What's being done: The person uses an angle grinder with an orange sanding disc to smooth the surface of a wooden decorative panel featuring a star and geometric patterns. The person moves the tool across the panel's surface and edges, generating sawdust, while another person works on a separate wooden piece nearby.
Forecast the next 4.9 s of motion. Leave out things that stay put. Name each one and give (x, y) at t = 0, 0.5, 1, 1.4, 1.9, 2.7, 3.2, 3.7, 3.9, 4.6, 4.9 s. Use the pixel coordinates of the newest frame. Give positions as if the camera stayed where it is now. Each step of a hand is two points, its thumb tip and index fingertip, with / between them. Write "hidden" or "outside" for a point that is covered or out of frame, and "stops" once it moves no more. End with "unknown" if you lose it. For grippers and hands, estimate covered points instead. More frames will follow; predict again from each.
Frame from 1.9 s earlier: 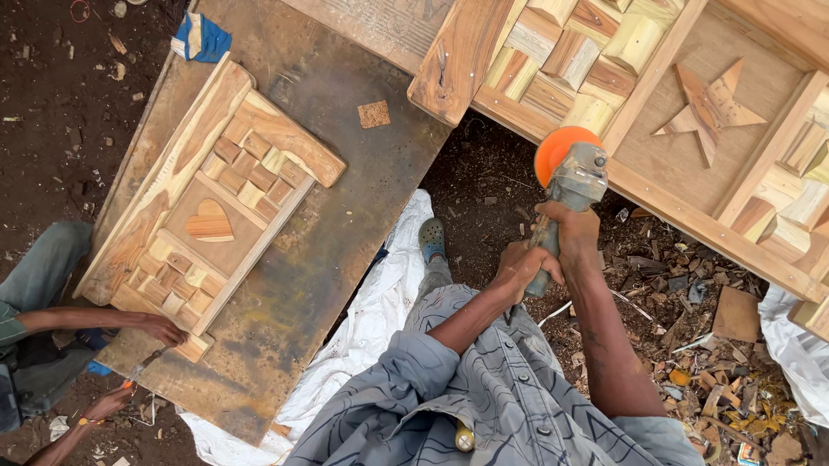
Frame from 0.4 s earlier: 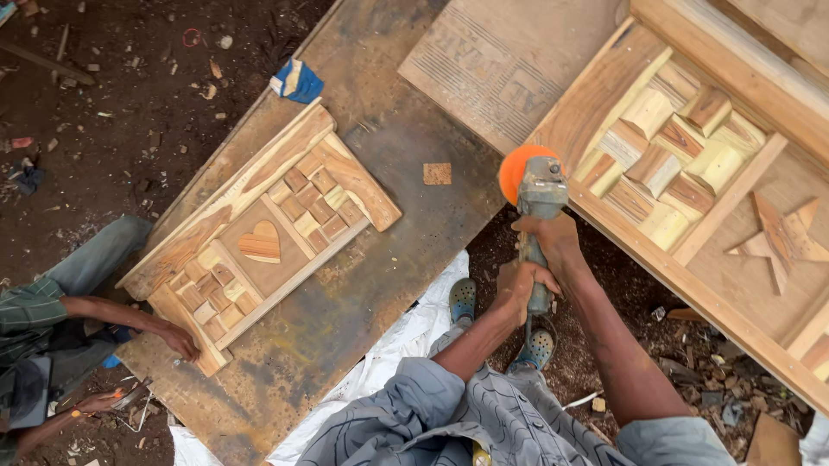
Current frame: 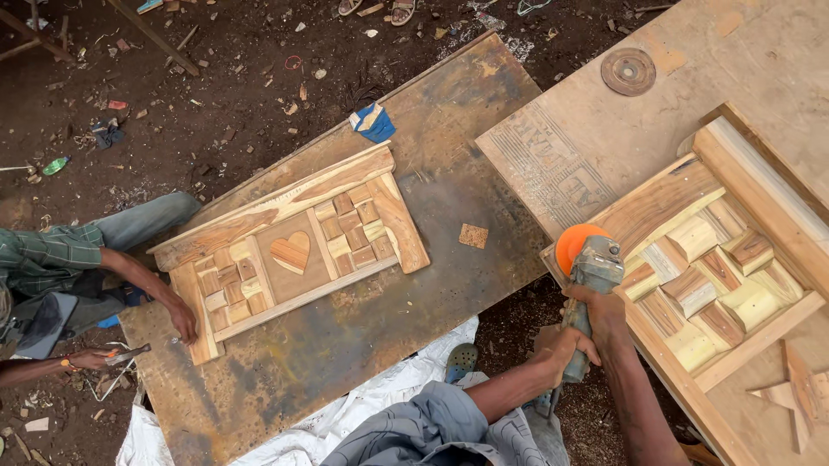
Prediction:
angle grinder with orange disc: (589, 282) (566, 238) (604, 222) (657, 193) (662, 183) (650, 252) (525, 237) (544, 255) (544, 242) (521, 253) (594, 229)
left hand: (589, 349)/(591, 357) (578, 309)/(582, 316) (633, 285)/(637, 288) (672, 258)/(674, 261) (677, 250)/(675, 251) (664, 314)/(661, 321) (558, 295)/(560, 302) (563, 318)/(570, 329) (573, 309)/(578, 310) (557, 316)/(565, 319) (610, 306)/(613, 307)
right hand: (570, 292)/(573, 294) (558, 256)/(560, 249) (606, 234)/(607, 226) (649, 206)/(651, 205) (648, 199)/(648, 199) (634, 265)/(634, 268) (514, 258)/(518, 250) (531, 274)/(533, 271) (539, 263)/(543, 250) (526, 270)/(531, 252) (583, 247)/(584, 240)

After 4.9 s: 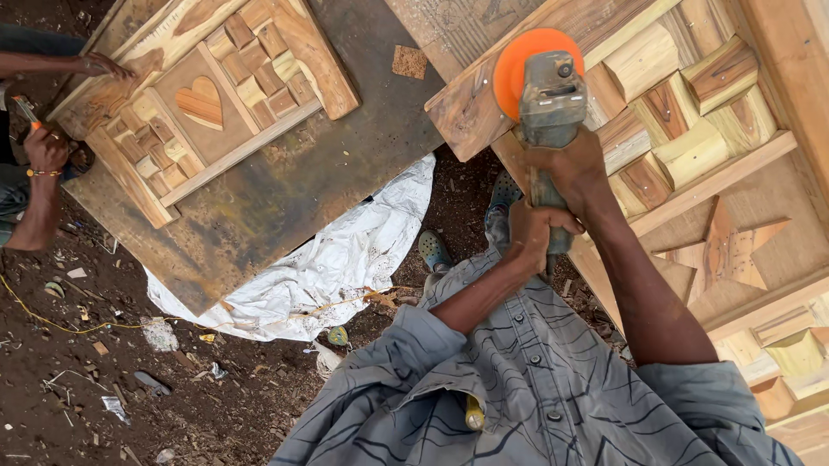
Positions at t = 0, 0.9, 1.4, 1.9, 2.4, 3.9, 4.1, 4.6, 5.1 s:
angle grinder with orange disc: (551, 123) (573, 97) (492, 139) (452, 178) (574, 117) (479, 196) (562, 153) (502, 142) (616, 35)
left hand: (568, 219)/(573, 220) (593, 190)/(595, 196) (534, 217)/(539, 220) (503, 242)/(513, 243) (604, 206)/(606, 204) (525, 264)/(534, 261) (583, 236)/(584, 228) (536, 225)/(539, 214) (631, 132)/(631, 134)
right hand: (528, 158)/(534, 143) (553, 130)/(555, 122) (473, 173)/(480, 159) (450, 209)/(455, 181) (554, 149)/(555, 135) (475, 226)/(487, 195) (542, 186)/(546, 172) (494, 177)/(503, 154) (605, 63)/(612, 56)

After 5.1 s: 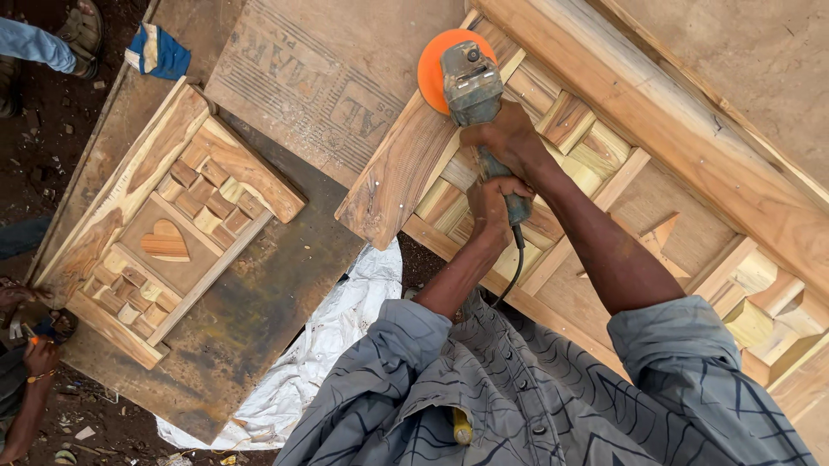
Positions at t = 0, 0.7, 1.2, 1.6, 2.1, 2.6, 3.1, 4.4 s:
angle grinder with orange disc: (477, 111) (490, 102) (512, 139) (458, 181) (451, 201) (431, 244) (407, 208) (465, 203)
left hand: (522, 182)/(524, 184) (529, 181)/(528, 180) (544, 214)/(545, 218) (509, 248)/(512, 247) (498, 275)/(504, 274) (485, 306)/(488, 298) (466, 266)/(469, 267) (511, 264)/(519, 270)
right hand: (470, 140)/(478, 129) (481, 131)/(487, 118) (495, 163)/(499, 152) (451, 209)/(458, 189) (443, 239)/(443, 222) (426, 281)/(434, 260) (399, 242)/(406, 233) (455, 235)/(460, 226)

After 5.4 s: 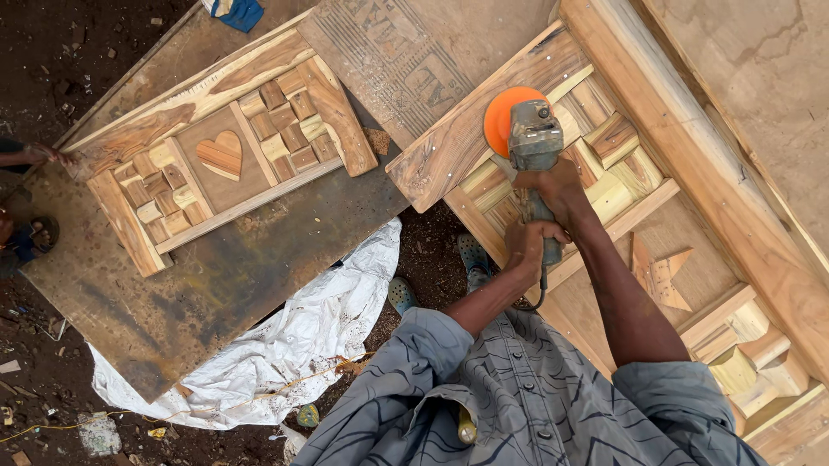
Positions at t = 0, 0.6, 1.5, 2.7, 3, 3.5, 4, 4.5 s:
angle grinder with orange disc: (534, 157) (453, 198) (464, 91) (505, 110) (527, 122) (427, 206) (436, 171) (378, 202)
left hand: (556, 230)/(560, 236) (491, 267)/(492, 255) (514, 159)/(515, 160) (533, 186)/(533, 187) (543, 201)/(545, 206) (461, 272)/(466, 270) (476, 241)/(479, 244) (427, 259)/(439, 265)
right hand: (519, 183)/(523, 178) (448, 226)/(459, 201) (463, 121)/(467, 109) (499, 133)/(505, 125) (512, 145)/(516, 143) (415, 233)/(421, 220) (423, 199)/(426, 191) (372, 230)/(379, 214)

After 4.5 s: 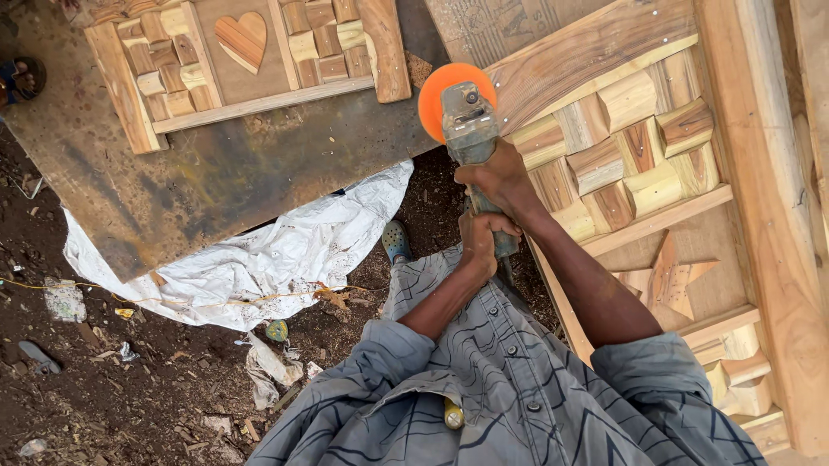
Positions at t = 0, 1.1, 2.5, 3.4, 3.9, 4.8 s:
angle grinder with orange disc: (471, 145) (572, 139) (586, 230) (569, 203) (572, 226) (566, 227)
left hand: (500, 219)/(512, 228) (580, 228)/(573, 231) (549, 300)/(549, 301) (551, 283)/(551, 286) (539, 283)/(543, 289) (525, 293)/(527, 300)
right hand: (465, 173)/(473, 158) (549, 162)/(549, 154) (556, 241)/(562, 235) (544, 228)/(554, 220) (544, 231)/(551, 220) (545, 242)/(554, 233)

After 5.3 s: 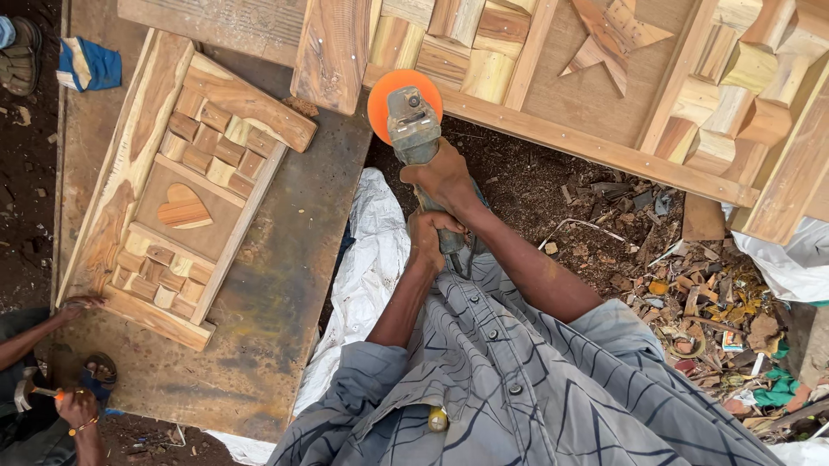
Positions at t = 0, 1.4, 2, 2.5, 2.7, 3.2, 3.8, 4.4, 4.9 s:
angle grinder with orange disc: (417, 145) (596, 177) (478, 150) (557, 177) (621, 206) (556, 196) (644, 207) (668, 213) (672, 210)
left hand: (453, 220)/(458, 222) (580, 248)/(580, 252) (486, 225)/(486, 223) (544, 249)/(544, 250) (596, 270)/(595, 274) (546, 271)/(548, 267) (607, 276)/(606, 276) (624, 274)/(623, 272) (625, 268)/(623, 265)
right hand: (407, 172)/(423, 152) (572, 193)/(574, 187) (465, 177)/(468, 166) (544, 196)/(543, 190) (610, 221)/(603, 218) (548, 219)/(547, 208) (636, 220)/(631, 216) (664, 220)/(656, 216) (668, 215)/(661, 211)

